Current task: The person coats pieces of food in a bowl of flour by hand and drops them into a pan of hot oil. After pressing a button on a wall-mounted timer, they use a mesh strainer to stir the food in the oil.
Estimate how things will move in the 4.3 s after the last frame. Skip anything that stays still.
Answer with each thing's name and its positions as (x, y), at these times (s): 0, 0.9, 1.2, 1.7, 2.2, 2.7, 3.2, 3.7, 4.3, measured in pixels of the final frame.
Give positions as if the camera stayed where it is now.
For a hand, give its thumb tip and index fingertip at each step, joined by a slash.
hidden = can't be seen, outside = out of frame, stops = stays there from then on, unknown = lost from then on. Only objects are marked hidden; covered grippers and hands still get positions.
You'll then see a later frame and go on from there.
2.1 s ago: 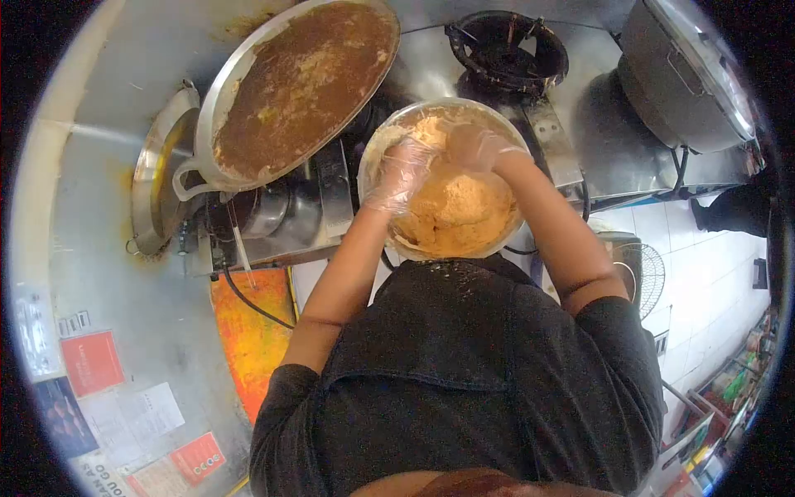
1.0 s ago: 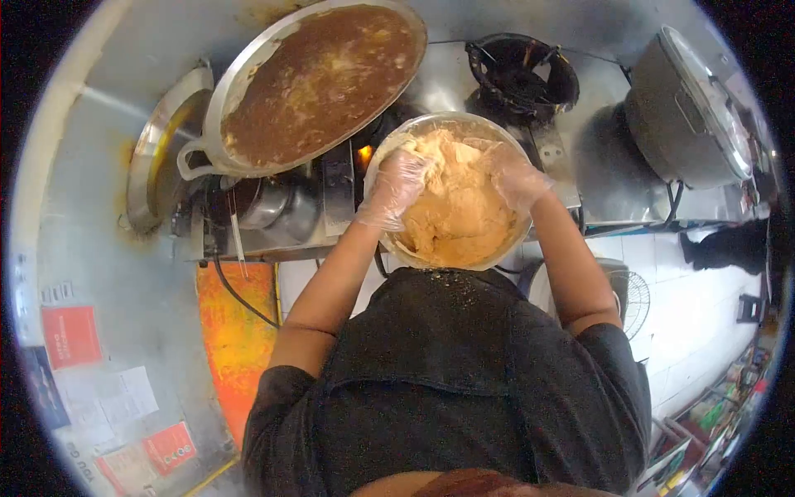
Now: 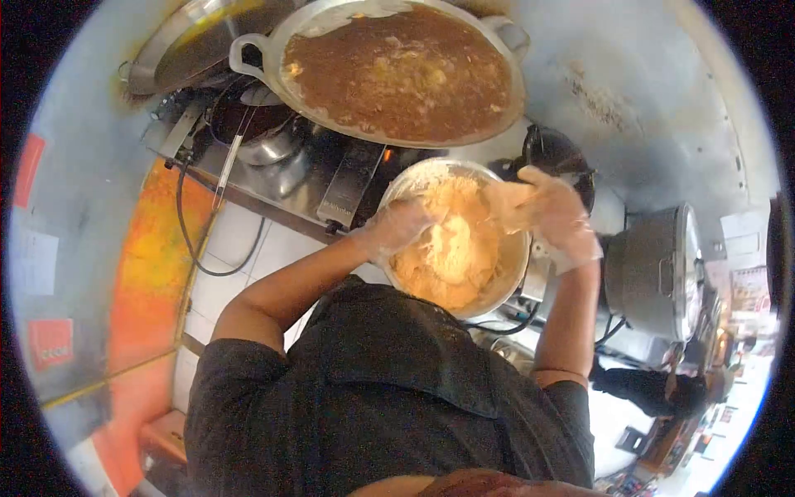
flour-coated food piece: (435, 217) (447, 230) (522, 160) (388, 77) hidden hidden hidden hidden hidden
flour-coated food piece: (507, 205) (428, 109) hidden hidden hidden hidden hidden hidden hidden
left hand: (427, 230)/(430, 222) (434, 238)/(447, 232) (490, 179)/(510, 171) (396, 64)/(400, 61) (414, 78)/(419, 66) (443, 224)/(446, 216) (418, 220)/(416, 216) (440, 202)/(443, 200) (453, 209)/(450, 214)
right hand: (521, 198)/(519, 182) (481, 90)/(474, 83) (576, 175)/(566, 183) (523, 253)/(520, 248) (503, 251)/(504, 240) (461, 232)/(462, 220) (479, 221)/(480, 216) (491, 226)/(495, 226) (488, 227)/(487, 228)

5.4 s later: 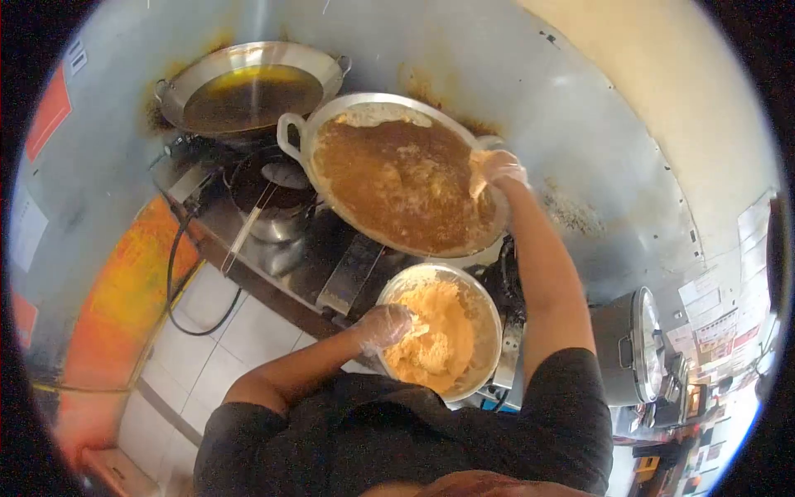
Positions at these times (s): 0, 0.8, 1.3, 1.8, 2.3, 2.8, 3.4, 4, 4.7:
flour-coated food piece: (416, 327) (455, 327) (431, 146) hidden hidden hidden hidden hidden hidden
left hand: (403, 328)/(402, 324) (437, 330)/(437, 322) (416, 138)/(413, 131) (486, 129)/(474, 126) (424, 331)/(430, 321) (397, 320)/(396, 314) (387, 329)/(385, 320) (416, 326)/(415, 323) (423, 311)/(416, 305)
right hand: (481, 163)/(483, 160) (561, 185)/(550, 176) (493, 369)/(495, 363) (505, 370)/(499, 372) (454, 324)/(451, 316) (456, 348)/(454, 342) (461, 353)/(463, 353) (444, 354)/(442, 349) (443, 348)/(443, 346)

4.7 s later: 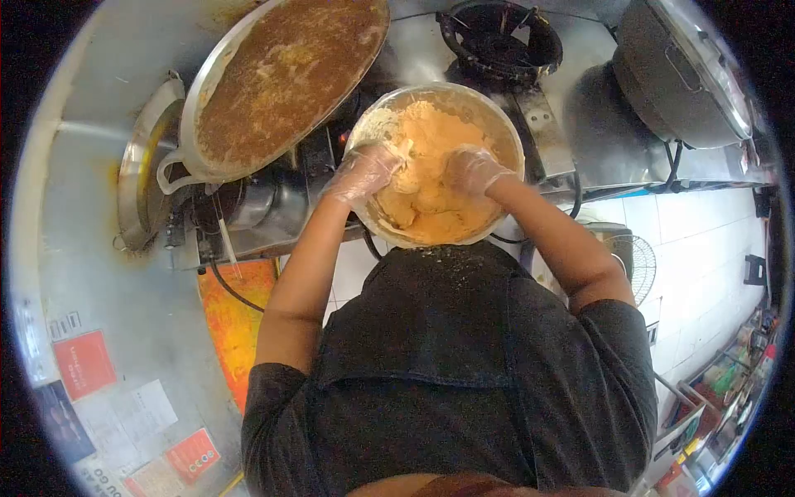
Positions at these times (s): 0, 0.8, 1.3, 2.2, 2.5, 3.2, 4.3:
flour-coated food piece: (405, 171) (396, 159) (394, 147) (398, 170) (390, 170) (227, 114) hidden
flour-coated food piece: (447, 171) (457, 123) (433, 130) (328, 62) hidden hidden hidden
left hand: (396, 161)/(390, 159) (400, 148)/(402, 148) (412, 154)/(405, 144) (392, 187)/(394, 178) (393, 192)/(395, 178) (209, 113)/(204, 107) (394, 191)/(390, 186)
right hand: (455, 177)/(456, 173) (454, 124)/(454, 118) (427, 133)/(428, 120) (342, 40)/(335, 32) (351, 5)/outside (487, 141)/(494, 141) (429, 198)/(418, 184)

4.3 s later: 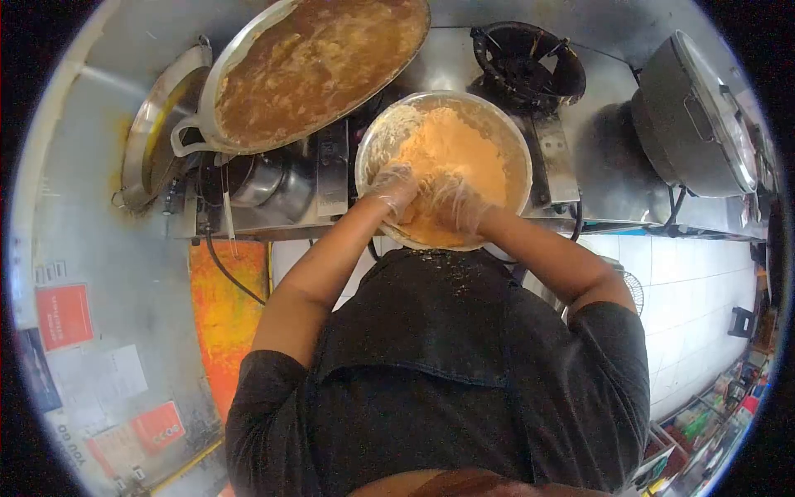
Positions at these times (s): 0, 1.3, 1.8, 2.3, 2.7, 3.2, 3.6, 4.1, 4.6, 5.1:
flour-coated food piece: (419, 191) (413, 153) (424, 147) (419, 156) (419, 163) (397, 170) (398, 174) (396, 169) (336, 82) (245, 50)
flour-coated food piece: (436, 195) (475, 156) (454, 153) (438, 170) (437, 177) (328, 82) (281, 54) hidden hidden hidden
left hand: (404, 192)/(401, 187) (421, 155)/(412, 157) (425, 152)/(417, 152) (412, 149)/(412, 149) (413, 164)/(410, 168) (395, 181)/(394, 179) (396, 179)/(395, 176) (397, 181)/(400, 172) (320, 77)/(321, 64) (240, 47)/(239, 41)
right hand: (439, 204)/(429, 189) (477, 163)/(483, 158) (462, 160)/(464, 160) (446, 185)/(434, 174) (448, 183)/(433, 177) (337, 68)/(324, 69) (271, 41)/(269, 39) (283, 4)/(277, 1) outside (535, 171)/(530, 158)

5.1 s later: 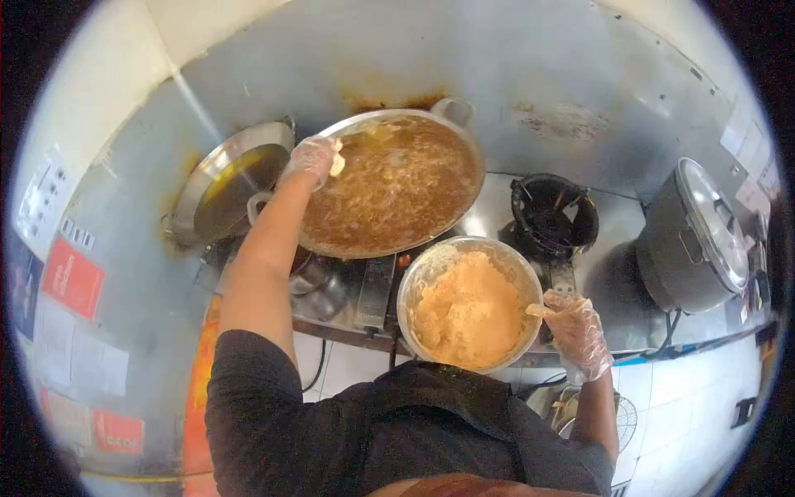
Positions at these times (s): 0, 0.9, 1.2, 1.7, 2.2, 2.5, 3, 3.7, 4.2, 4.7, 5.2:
flour-coated food piece: hidden hidden hidden hidden hidden (445, 318) (445, 295) (444, 277) (441, 279) (439, 299) (435, 310)
flour-coated food piece: hidden hidden hidden hidden hidden (485, 303) (488, 285) (501, 290) (481, 300) (474, 294) (430, 219)
left hand: (333, 155)/(333, 147) (465, 302)/(462, 293) (431, 324)/(431, 318) (429, 329)/(427, 325) (421, 339)/(420, 334) (437, 320)/(436, 317) (446, 294)/(451, 290) (448, 287)/(451, 284) (444, 287)/(449, 277) (438, 308)/(445, 304) (432, 321)/(435, 307)
right hand: (546, 316)/(544, 306) (501, 304)/(494, 294) (470, 315)/(472, 306) (464, 321)/(460, 306) (467, 326)/(470, 318) (488, 306)/(487, 297) (491, 290)/(491, 286) (505, 293)/(508, 290) (494, 300)/(488, 295) (491, 292)/(483, 289) (463, 195)/(434, 191)

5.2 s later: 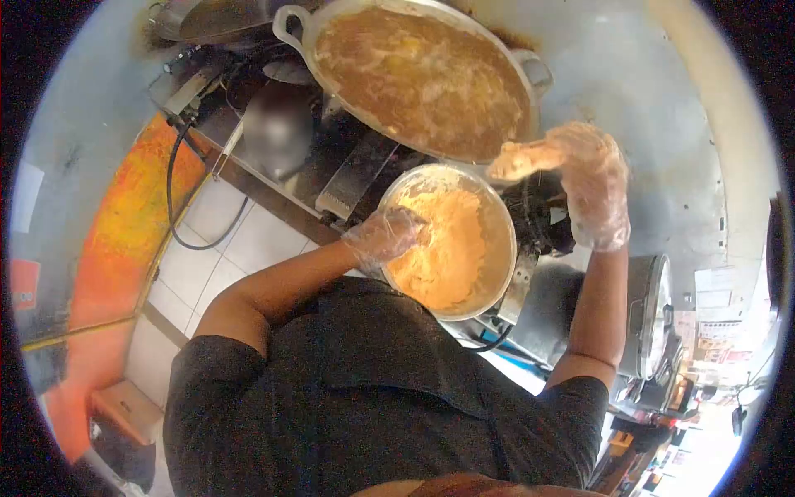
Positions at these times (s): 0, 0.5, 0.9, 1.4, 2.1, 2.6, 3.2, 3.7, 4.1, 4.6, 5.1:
flour-coated food piece: (422, 234) (424, 234) (479, 235) (419, 40) hidden hidden hidden hidden hidden hidden hidden
flour-coated food piece: (522, 160) (489, 129) hidden hidden hidden hidden hidden hidden hidden hidden hidden
flour-coated food piece: hidden hidden hidden hidden hidden hidden (424, 233) (424, 224) (425, 216) (425, 207) (436, 209)
left hand: (414, 244)/(423, 230) (416, 244)/(419, 232) (461, 249)/(471, 239) (419, 39)/(413, 35) (525, 156)/(525, 145) (415, 254)/(412, 252) (420, 237)/(414, 232) (421, 247)/(418, 240) (416, 250)/(415, 239) (417, 218)/(414, 213) (434, 210)/(428, 208)
right hand: (565, 165)/(553, 143) (512, 124)/(511, 119) (575, 166)/(573, 157) (503, 284)/(505, 275) (481, 282)/(482, 277) (422, 273)/(420, 269) (447, 279)/(450, 271) (458, 275)/(460, 267) (456, 271)/(456, 266) (489, 264)/(491, 258) (484, 253)/(487, 251)

